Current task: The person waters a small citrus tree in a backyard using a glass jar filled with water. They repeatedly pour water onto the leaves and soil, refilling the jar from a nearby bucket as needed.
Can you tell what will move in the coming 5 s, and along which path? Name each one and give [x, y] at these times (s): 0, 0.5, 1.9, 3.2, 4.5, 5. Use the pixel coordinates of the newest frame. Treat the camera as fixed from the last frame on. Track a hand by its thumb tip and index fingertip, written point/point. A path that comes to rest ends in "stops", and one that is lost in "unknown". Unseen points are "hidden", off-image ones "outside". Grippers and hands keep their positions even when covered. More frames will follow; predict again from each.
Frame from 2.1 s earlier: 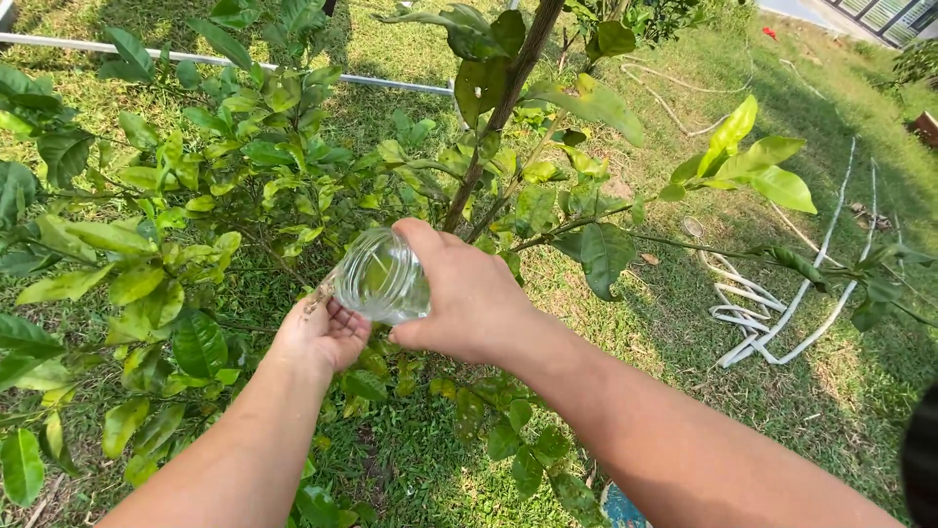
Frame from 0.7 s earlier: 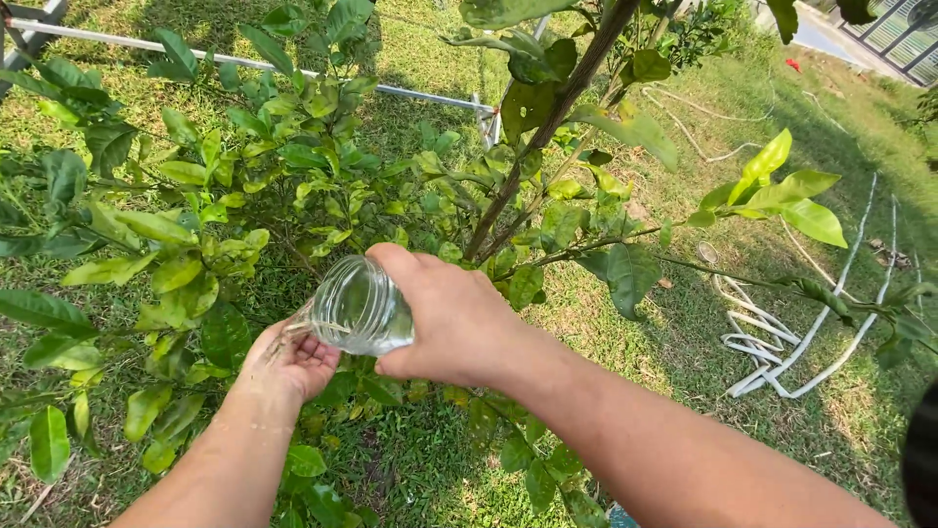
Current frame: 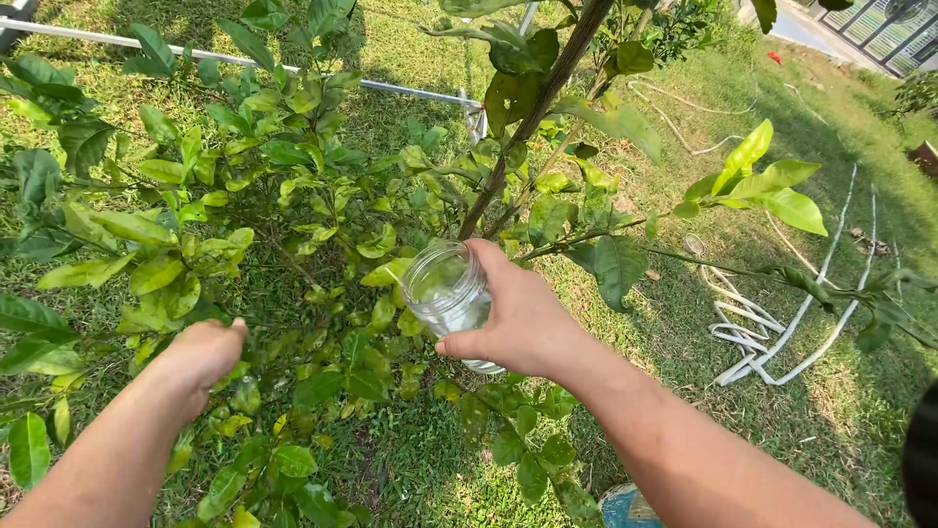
clear glass jar: [453, 298] [366, 351] [396, 318] [406, 323] [391, 349] [400, 359]
small pale twig: [396, 279] [396, 279] [396, 279] [396, 279] hidden [343, 332]
left hand: [244, 328]/[226, 333] [252, 337]/[281, 342] [230, 385]/[246, 392] [116, 327]/[98, 324] [326, 334]/[346, 344] [360, 345]/[360, 332]
right hand: [439, 356]/[469, 242] [382, 415]/[365, 290] [402, 382]/[405, 266] [400, 387]/[416, 273] [392, 420]/[397, 303] [399, 426]/[408, 311]

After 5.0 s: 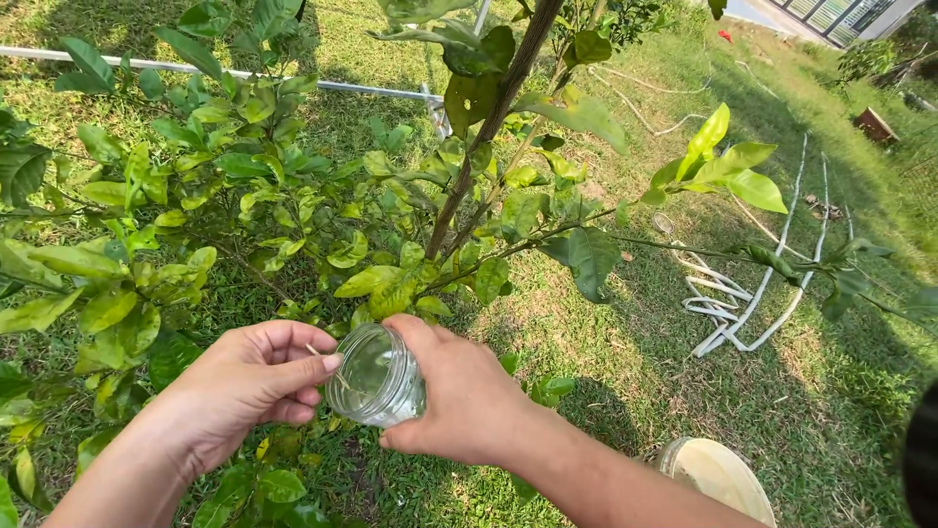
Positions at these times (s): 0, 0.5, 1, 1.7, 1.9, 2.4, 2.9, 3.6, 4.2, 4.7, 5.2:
clear glass jar: [380, 377] [409, 376] [425, 367] [456, 249] [484, 279] [415, 336] [417, 285] [303, 423] [372, 325] [307, 398] [297, 322]
left hand: [337, 364]/[336, 351] [215, 280]/[166, 213] [197, 283]/[179, 339] [381, 193]/[392, 201] [370, 205]/[387, 222] [255, 319]/[283, 321] [345, 267]/[363, 280] [183, 443]/[210, 449] [258, 351]/[266, 380] [207, 404]/[229, 408] [209, 362]/[231, 368]
right hand: [384, 447]/[383, 326] [407, 446]/[420, 323] [423, 433]/[440, 319] [430, 281]/[480, 209] [454, 301]/[506, 234] [428, 383]/[429, 290] [421, 337]/[430, 241] [347, 469]/[299, 367] [389, 385]/[368, 275] [346, 445]/[302, 347] [328, 379]/[298, 277]

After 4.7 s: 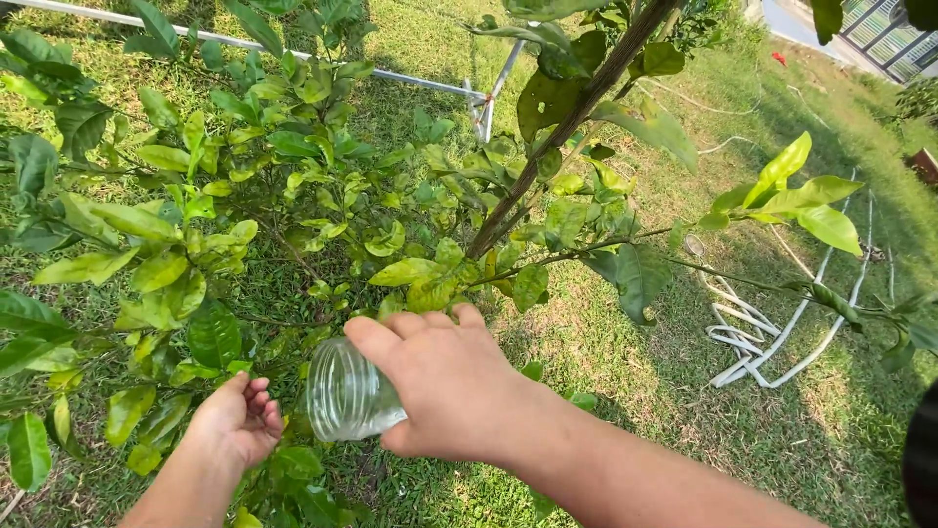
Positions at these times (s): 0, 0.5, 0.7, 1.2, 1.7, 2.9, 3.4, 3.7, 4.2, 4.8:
clear glass jar: [356, 390] [355, 313] [405, 297] [311, 362] [342, 307] [401, 325] [457, 321] [443, 323] [448, 347] outside
left hand: [243, 377]/[264, 384] [251, 337]/[271, 345] [263, 329]/[280, 342] [150, 406]/[174, 406] [281, 311]/[294, 318] [305, 343]/[313, 354] [267, 343]/[255, 324] [249, 336]/[249, 338] [292, 367]/[272, 318] outside/[412, 463]
right hand: [390, 442]/[355, 338] [380, 373]/[359, 267] [420, 359]/[409, 253] [350, 417]/[311, 305] [373, 371]/[347, 252] [402, 399]/[407, 277] [439, 381]/[481, 272] [421, 385]/[467, 274] [423, 416]/[478, 295] outside/[438, 460]

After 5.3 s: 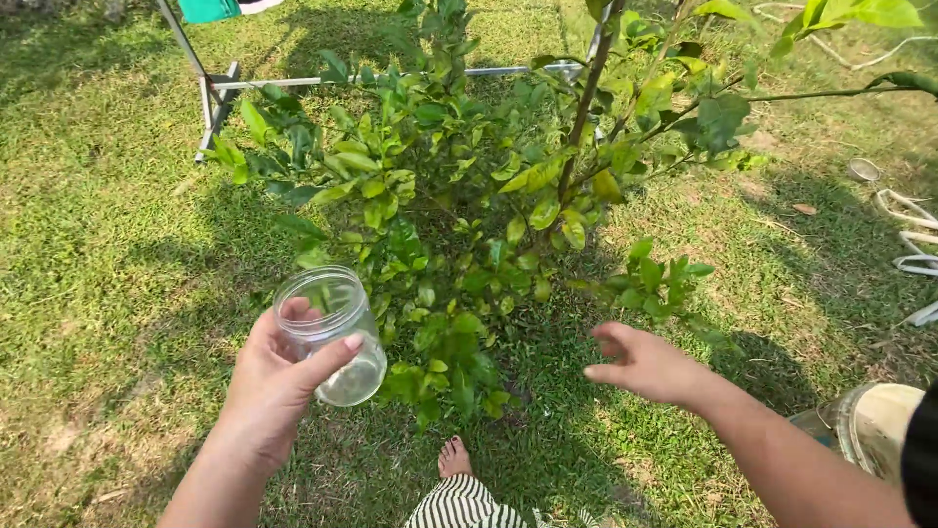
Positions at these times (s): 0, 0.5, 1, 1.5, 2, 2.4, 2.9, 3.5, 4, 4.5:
clear glass jar: [331, 333] [270, 259] [372, 125] [399, 127] [392, 104] [420, 113] [423, 113] [422, 124] [419, 129] [401, 126]
left hand: [356, 341]/[319, 304] [294, 269]/[270, 235] [358, 154]/[371, 103] [386, 154]/[408, 99] [386, 130]/[384, 81] [409, 141]/[424, 87] [416, 144]/[417, 88] [412, 150]/[416, 96] [407, 157]/[417, 101] [404, 156]/[384, 97]

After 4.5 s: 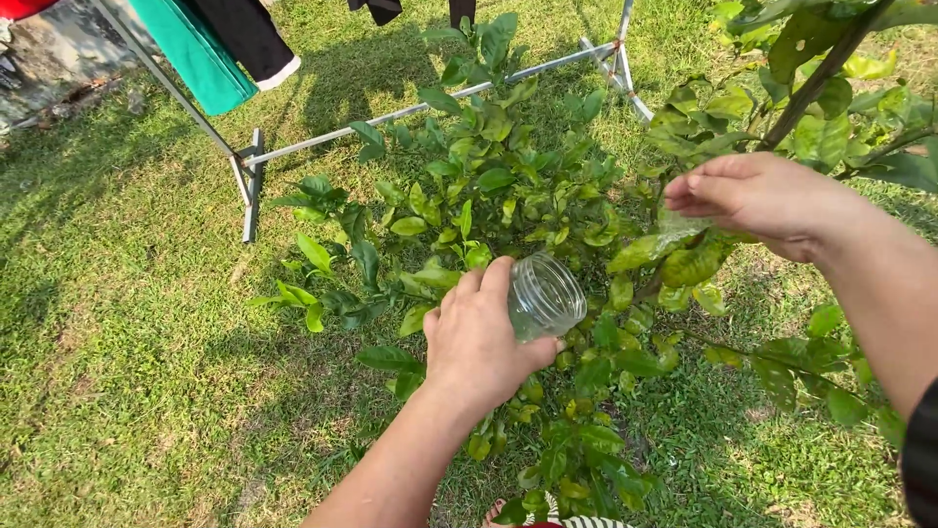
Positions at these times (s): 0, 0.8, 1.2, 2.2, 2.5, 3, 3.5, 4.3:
clear glass jar: [539, 299] [553, 299] [529, 296] [570, 324] [552, 319] [503, 310] [520, 310] [533, 309]
left hand: [559, 349]/[503, 258] [559, 338]/[568, 262] [539, 338]/[524, 257] [570, 365]/[576, 282] [542, 350]/[568, 285] [510, 354]/[479, 271] [524, 355]/[498, 273] [535, 354]/[517, 271]
right hand: [696, 188]/[672, 193] [582, 295]/[572, 308] [549, 278]/[551, 298] [612, 310]/[601, 322] [570, 318]/[561, 334] [537, 171]/[516, 188] [640, 216]/[615, 225] [553, 278]/[549, 300]

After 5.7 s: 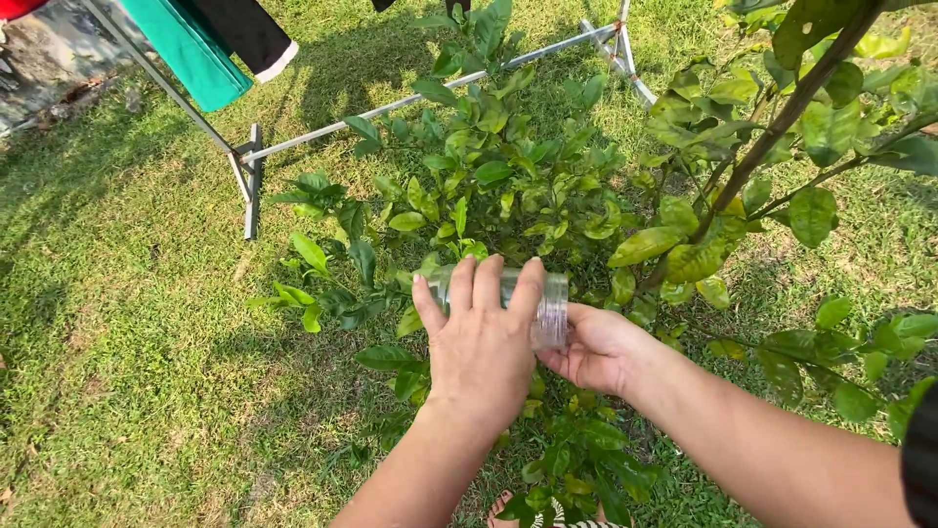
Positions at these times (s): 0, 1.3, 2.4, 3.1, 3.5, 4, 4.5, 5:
clear glass jar: [513, 305] [531, 308] [487, 291] [594, 338] [764, 500] outside outside outside
left hand: [504, 358]/[532, 265] [528, 354]/[556, 276] [504, 330]/[487, 253] [639, 377]/[555, 304] outside/[741, 426] outside outside outside
right hand: [547, 303]/[539, 311] [598, 306]/[580, 314] [647, 231]/[624, 243] [783, 341]/[769, 340] outside/[926, 465] outside outside outside

